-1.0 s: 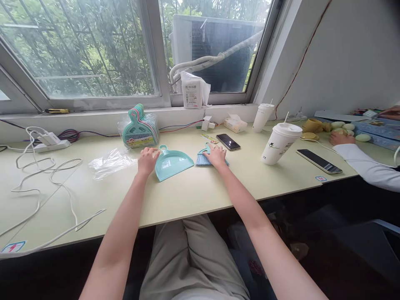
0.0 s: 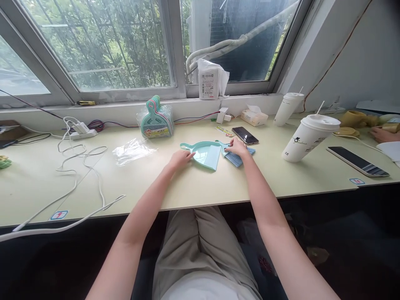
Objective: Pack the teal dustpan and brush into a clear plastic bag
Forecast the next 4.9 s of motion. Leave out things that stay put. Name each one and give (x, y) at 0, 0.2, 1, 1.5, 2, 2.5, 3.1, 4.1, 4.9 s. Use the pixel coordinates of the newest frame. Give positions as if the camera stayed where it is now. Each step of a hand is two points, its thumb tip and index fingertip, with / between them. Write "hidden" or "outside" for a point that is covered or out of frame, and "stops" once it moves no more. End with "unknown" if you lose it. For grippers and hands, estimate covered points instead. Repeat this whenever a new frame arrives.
teal dustpan: (205, 154) (205, 155) (214, 162) (212, 161) (209, 162) (200, 155) (175, 143) hidden (188, 138)
small teal brush: (236, 154) (238, 152) (218, 160) (215, 159) (213, 161) (202, 154) (175, 143) hidden (188, 136)
colorful label card: (225, 131) (225, 131) (225, 131) (225, 131) (225, 131) (225, 131) (219, 148) (193, 155) (195, 141)
left hand: (195, 153)/(188, 162) (183, 147)/(183, 149) (194, 158)/(197, 150) (192, 156)/(197, 156) (190, 155)/(195, 154) (197, 151)/(196, 147) (168, 141)/(167, 141) unknown
right hand: (226, 151)/(230, 145) (231, 147)/(233, 140) (208, 156)/(203, 146) (205, 155)/(203, 149) (203, 156)/(201, 150) (214, 136)/(212, 135) (225, 157)/(220, 154) (193, 142)/(196, 143) (195, 142)/(197, 139)

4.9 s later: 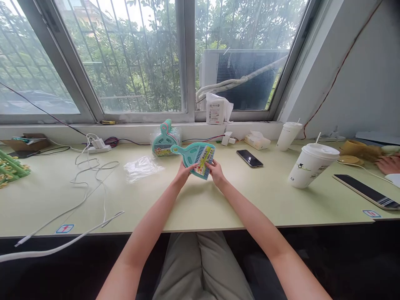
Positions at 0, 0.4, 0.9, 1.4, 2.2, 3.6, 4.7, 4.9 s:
clear plastic bag: (143, 167) (143, 167) (143, 167) (143, 167) (145, 168) (184, 146) (187, 148) (193, 152)
left hand: (199, 165)/(194, 153) (199, 168)/(194, 155) (197, 168)/(195, 157) (196, 168)/(195, 156) (155, 171)/(154, 168) (183, 154)/(165, 144) (178, 151)/(184, 149) (189, 155)/(194, 156)

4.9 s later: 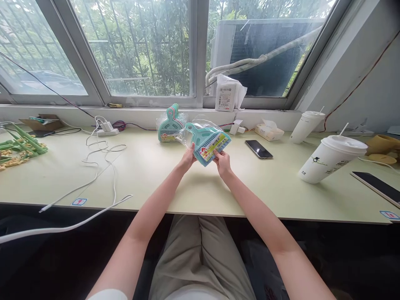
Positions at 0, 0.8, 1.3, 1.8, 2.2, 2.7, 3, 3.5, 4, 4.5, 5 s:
teal dustpan: (209, 143) (213, 139) (216, 134) (214, 135) (214, 136) (214, 138) (209, 136) (211, 135) (210, 134) (210, 135) (213, 136)
small teal brush: (209, 142) (213, 137) (216, 133) (214, 134) (214, 135) (214, 137) (209, 134) (211, 133) (210, 133) (210, 133) (213, 135)
clear plastic bag: (199, 138) (211, 137) (217, 137) (215, 139) (215, 140) (215, 142) (210, 140) (211, 139) (210, 138) (210, 140) (214, 139)
left hand: (194, 142)/(199, 143) (209, 148)/(207, 143) (212, 149)/(209, 141) (208, 150)/(206, 141) (207, 151)/(206, 142) (207, 152)/(207, 142) (204, 149)/(203, 140) (205, 149)/(205, 141) (204, 148)/(205, 141) (205, 149)/(205, 142) (204, 148)/(208, 142)
right hand: (214, 148)/(213, 149) (217, 147)/(218, 146) (218, 145)/(218, 144) (229, 139)/(228, 140) (233, 137)/(227, 139) (231, 140)/(228, 142) (217, 144)/(220, 139) (217, 147)/(222, 140) (218, 147)/(222, 138) (218, 146)/(221, 139) (219, 147)/(223, 142)

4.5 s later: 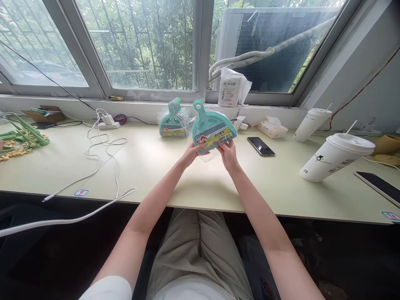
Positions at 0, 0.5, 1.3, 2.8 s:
teal dustpan: (212, 130) (215, 131) (197, 135) (214, 141)
small teal brush: (212, 128) (215, 130) (197, 133) (215, 140)
colorful label card: (214, 137) (217, 139) (199, 140) (215, 149)
clear plastic bag: (212, 134) (215, 134) (197, 137) (214, 143)
left hand: (206, 145)/(207, 137) (205, 143)/(209, 137) (191, 143)/(191, 140) (207, 152)/(207, 150)
right hand: (219, 141)/(222, 134) (220, 142)/(224, 138) (225, 147)/(219, 137) (227, 149)/(228, 143)

